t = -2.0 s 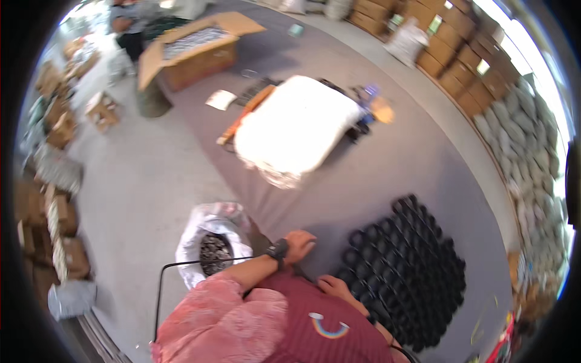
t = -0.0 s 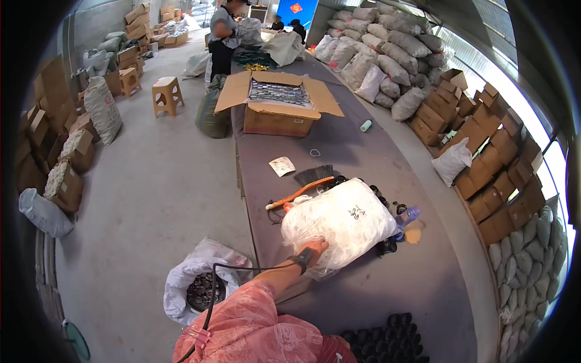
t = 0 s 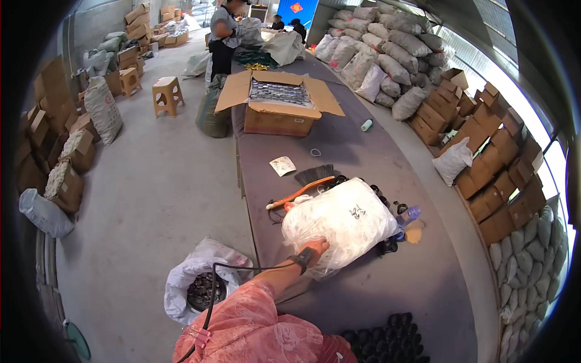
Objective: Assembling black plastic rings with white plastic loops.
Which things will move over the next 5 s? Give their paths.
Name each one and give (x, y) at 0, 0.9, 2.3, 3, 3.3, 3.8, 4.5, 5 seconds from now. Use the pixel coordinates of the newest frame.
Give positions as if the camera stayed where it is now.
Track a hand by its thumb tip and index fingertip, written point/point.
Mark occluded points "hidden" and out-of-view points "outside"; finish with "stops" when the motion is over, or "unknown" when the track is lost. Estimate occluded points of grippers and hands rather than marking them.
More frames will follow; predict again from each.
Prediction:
left hand: (320, 250)/(325, 245) (325, 253)/(333, 248) (328, 246)/(324, 244) (348, 223)/(328, 219) (333, 231)/(331, 229) (317, 218)/(322, 215) (321, 232)/(320, 237) (326, 245)/(326, 241)
right hand: (333, 332)/(331, 333) (329, 337)/(327, 336) (326, 346)/(326, 343) (336, 342)/(337, 340) (334, 346)/(335, 343) (332, 344)/(332, 343) (332, 343)/(331, 342) (331, 345)/(328, 344)

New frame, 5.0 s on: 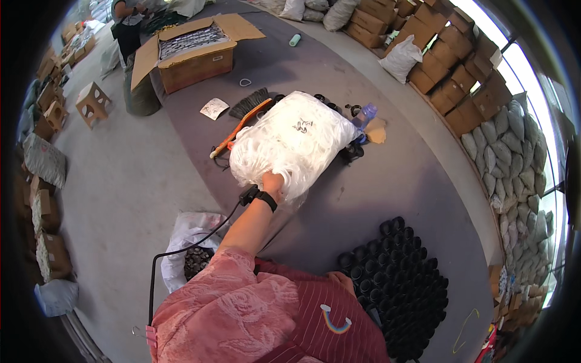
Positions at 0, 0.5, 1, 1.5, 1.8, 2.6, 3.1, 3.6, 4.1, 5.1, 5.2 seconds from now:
bunch of white plastic loops: (280, 179) (275, 178) (270, 190) (272, 183) (263, 184) (298, 213) (337, 257) (331, 255) (322, 260) (314, 253) (314, 251)
white plastic loop: hidden hidden hidden hidden hidden hidden (357, 266) (360, 298) (335, 297) (328, 291) (329, 290)
left hand: (285, 173)/(283, 168) (274, 170)/(270, 170) (271, 189)/(269, 177) (270, 177)/(277, 167) (261, 175)/(256, 161) (289, 187)/(303, 192) (337, 245)/(348, 249) (326, 241)/(338, 247) (319, 247)/(328, 252) (304, 257)/(315, 252) (306, 248)/(317, 249)
right hand: (331, 275)/(327, 275) (330, 275)/(326, 275) (330, 277)/(326, 277) (332, 279)/(327, 279) (329, 278)/(324, 278) (334, 258)/(329, 254) (365, 269)/(361, 267) (364, 302)/(363, 301) (340, 301)/(338, 300) (336, 295)/(337, 295) (335, 293)/(336, 293)

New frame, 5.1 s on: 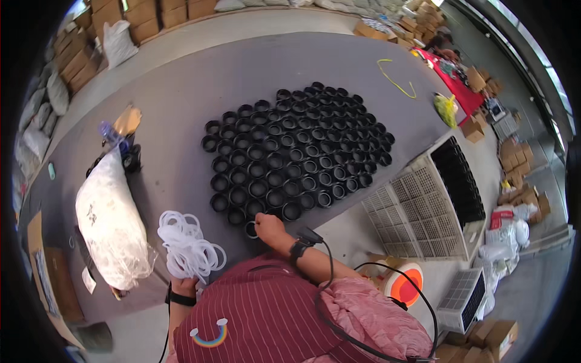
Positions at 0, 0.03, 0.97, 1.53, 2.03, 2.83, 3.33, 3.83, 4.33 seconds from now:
bunch of white plastic loops: (189, 247) (189, 245) (203, 231) (210, 247) (218, 246) (250, 232) (262, 232) (267, 229) (252, 237)
white plastic loop: hidden hidden (252, 223) (275, 216) (273, 219) hidden hidden hidden (275, 218)
white plastic loop: hidden hidden hidden hidden hidden (276, 227) (281, 224) (285, 191) (289, 211)
left hand: (190, 259)/(189, 245) (183, 253)/(187, 242) (190, 230)/(197, 218) (214, 250)/(214, 240) (226, 252)/(223, 242) (258, 246)/(246, 227) (260, 238)/(261, 225) (261, 232)/(268, 220) (264, 244)/(257, 233)
right hand: (261, 222)/(262, 219) (259, 223)/(261, 220) (262, 217)/(260, 218) (282, 211)/(282, 212) (280, 213)/(283, 211) (286, 220)/(285, 221) (293, 215)/(291, 218) (300, 187)/(296, 187) (298, 204)/(298, 206)

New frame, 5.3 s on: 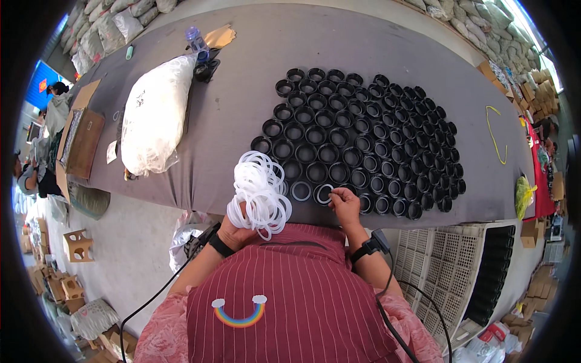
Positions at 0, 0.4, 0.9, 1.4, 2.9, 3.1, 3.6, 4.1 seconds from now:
bunch of white plastic loops: (260, 193) (264, 195) (271, 198) (280, 199) (274, 200) (275, 201) (284, 203) (284, 204)
white plastic loop: hidden hidden hidden (309, 181) (346, 194) stops
right hand: (332, 194)/(332, 192) (331, 196)/(330, 193) (329, 195)/(330, 193) (319, 181)/(316, 178) (353, 197)/(353, 196) (351, 198)/(351, 196) (333, 182)/(332, 181) (346, 172)/(343, 173)

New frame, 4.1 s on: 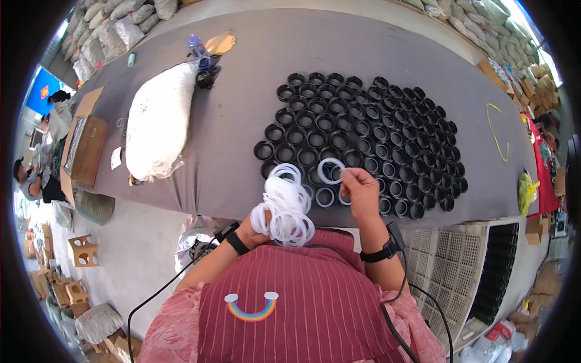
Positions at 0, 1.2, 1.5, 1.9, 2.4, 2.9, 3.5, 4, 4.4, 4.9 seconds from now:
bunch of white plastic loops: (285, 206) (279, 206) (280, 206) (282, 205) (281, 207) (298, 213) (290, 215) (287, 217) (286, 215) (287, 209)
white plastic loop: (331, 171) (365, 202) stops
white plastic loop: hidden hidden hidden hidden hidden (308, 183) (373, 190) (358, 177) stops
left hand: (283, 212)/(293, 197) (270, 201)/(283, 198) unknown
right hand: (345, 173)/(343, 174) (374, 206)/(374, 203) (375, 207)/(375, 206) (372, 208)/(372, 205) (369, 208)/(369, 204) (320, 182)/(319, 176) (382, 187)/(380, 187) (364, 180)/(364, 178) stops

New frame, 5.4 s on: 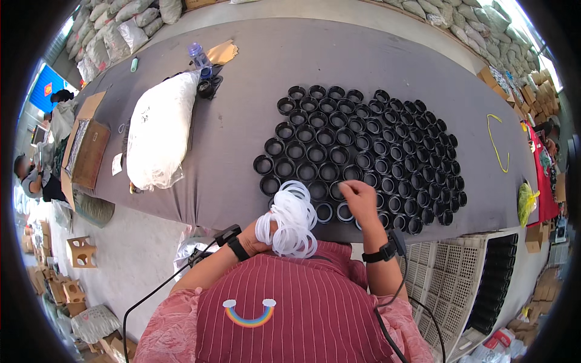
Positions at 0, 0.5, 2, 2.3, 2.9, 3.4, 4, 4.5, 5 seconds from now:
bunch of white plastic loops: (290, 221) (283, 214) (235, 203) (230, 202) (234, 205) (248, 203) (255, 204) (261, 204) (267, 205)
white plastic loop: hidden (287, 184) (284, 172) (279, 172) (326, 187) (362, 198) (339, 190) (336, 188) (331, 183)
left hand: (283, 215)/(298, 209) (275, 206)/(286, 202) (228, 203)/(237, 195) (223, 201)/(231, 195) (227, 202)/(235, 197) (241, 194)/(256, 193) (246, 196)/(261, 194) (252, 197)/(265, 193) (259, 200)/(273, 197)
right hand: (342, 187)/(343, 186) (304, 179)/(302, 179) (296, 172)/(299, 167) (293, 172)/(294, 170) (311, 176)/(312, 174) (371, 204)/(372, 203) (347, 193)/(347, 193) (338, 186)/(342, 184) (288, 175)/(286, 175)

